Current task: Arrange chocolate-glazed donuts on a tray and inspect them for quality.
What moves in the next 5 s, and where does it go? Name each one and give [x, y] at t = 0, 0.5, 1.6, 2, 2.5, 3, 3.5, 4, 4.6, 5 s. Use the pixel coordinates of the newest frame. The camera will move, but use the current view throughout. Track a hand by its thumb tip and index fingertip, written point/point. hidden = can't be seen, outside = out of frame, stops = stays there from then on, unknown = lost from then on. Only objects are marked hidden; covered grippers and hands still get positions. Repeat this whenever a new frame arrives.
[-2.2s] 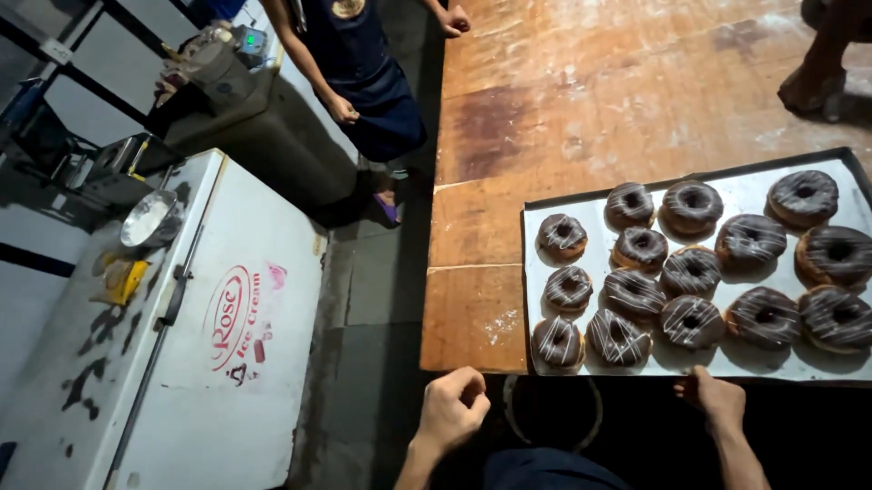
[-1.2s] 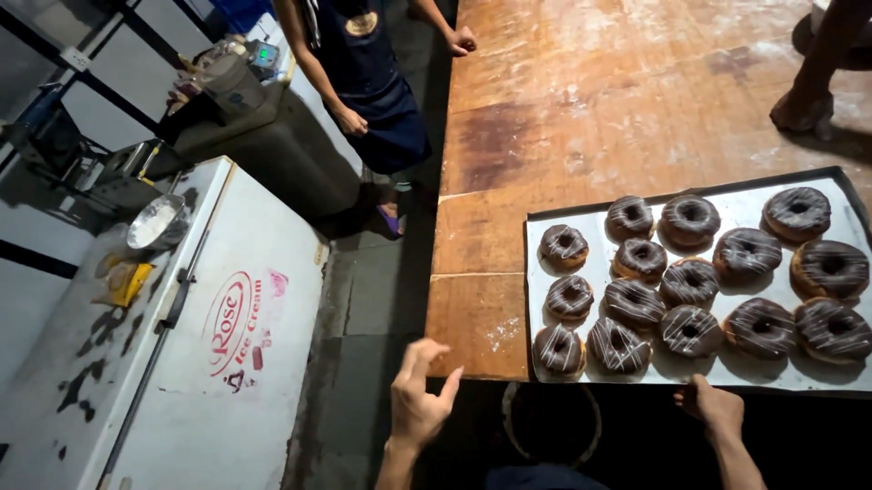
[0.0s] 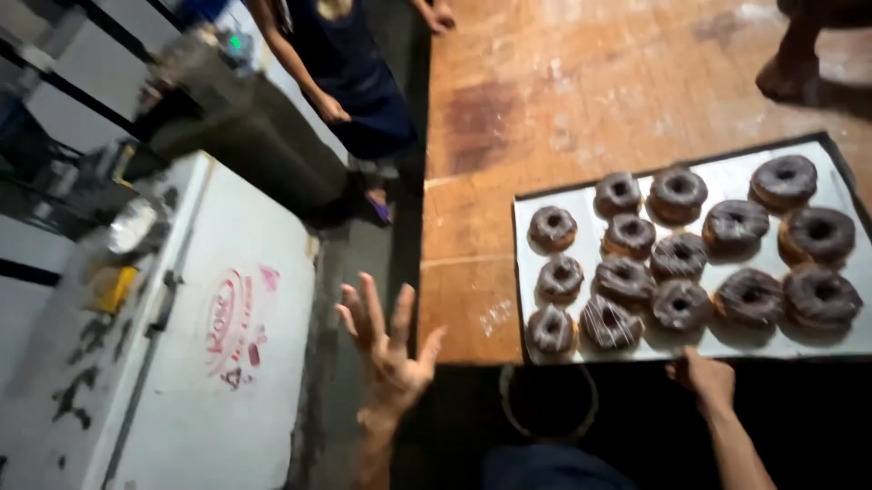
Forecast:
tray of chocolate-glazed donuts: [685, 260] [692, 258] [690, 266] [702, 271] [696, 258] [687, 263] [675, 266] [687, 267] [683, 265] [698, 266]
left hand: [442, 330]/[411, 286] [451, 334]/[430, 294] [471, 393]/[474, 299] [377, 238]/[395, 161] [439, 340]/[460, 270] [212, 229]/[264, 163] [443, 355]/[472, 355] [352, 361]/[382, 339] [506, 397]/[508, 387] [264, 484]/[303, 353]
right hand: [682, 353]/[671, 370] [686, 348]/[676, 359] [694, 350]/[690, 371] [686, 358]/[676, 371] [691, 349]/[676, 363] [672, 350]/[661, 368] [670, 350]/[656, 365] [683, 354]/[669, 369] [681, 350]/[668, 365] [690, 355]/[682, 366]

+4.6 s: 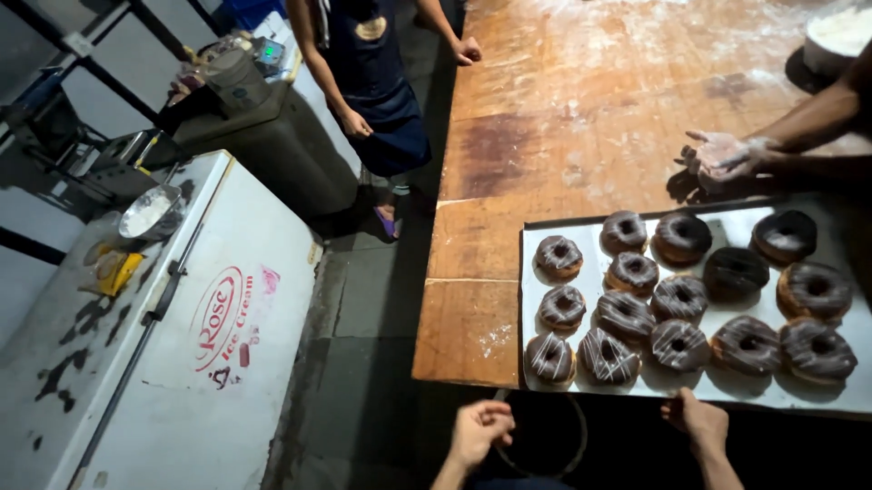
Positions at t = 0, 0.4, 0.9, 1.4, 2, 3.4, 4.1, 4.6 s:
tray of chocolate-glazed donuts: [687, 304] [702, 305] [690, 303] [689, 312] [703, 310] [671, 307] [684, 304] [682, 304]
left hand: [507, 417]/[509, 408] [299, 459]/[342, 339] [181, 320]/[290, 166] [502, 329]/[519, 330] [522, 325]/[535, 349] [512, 327]/[513, 337] [525, 307]/[527, 326] [528, 294]/[539, 321]
right hand: [681, 387]/[667, 401] [690, 393]/[682, 403] [677, 385]/[667, 397] [672, 396]/[660, 411] [679, 399]/[667, 417] [858, 351]/[846, 365] [867, 309]/[865, 347] [860, 320]/[861, 345]

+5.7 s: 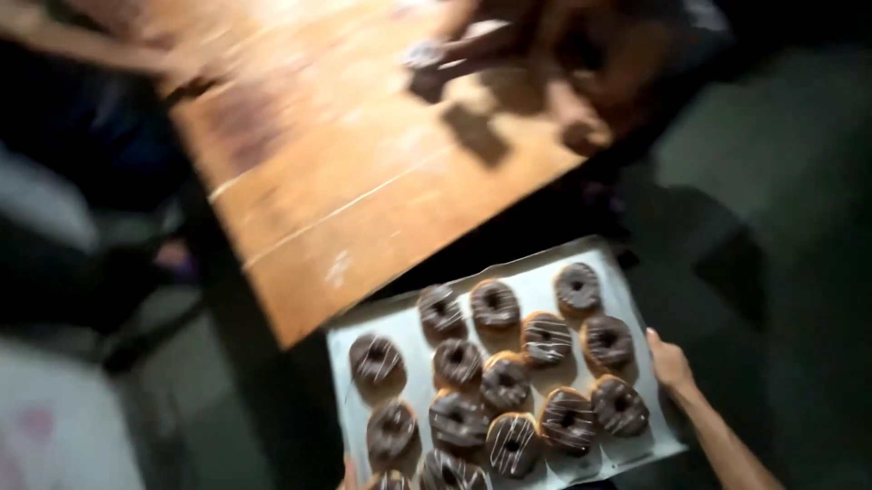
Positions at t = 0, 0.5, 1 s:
tray of chocolate-glazed donuts: [501, 385] [620, 405] [762, 489]
right hand: [651, 329]/[641, 354] [815, 409]/[794, 434] outside

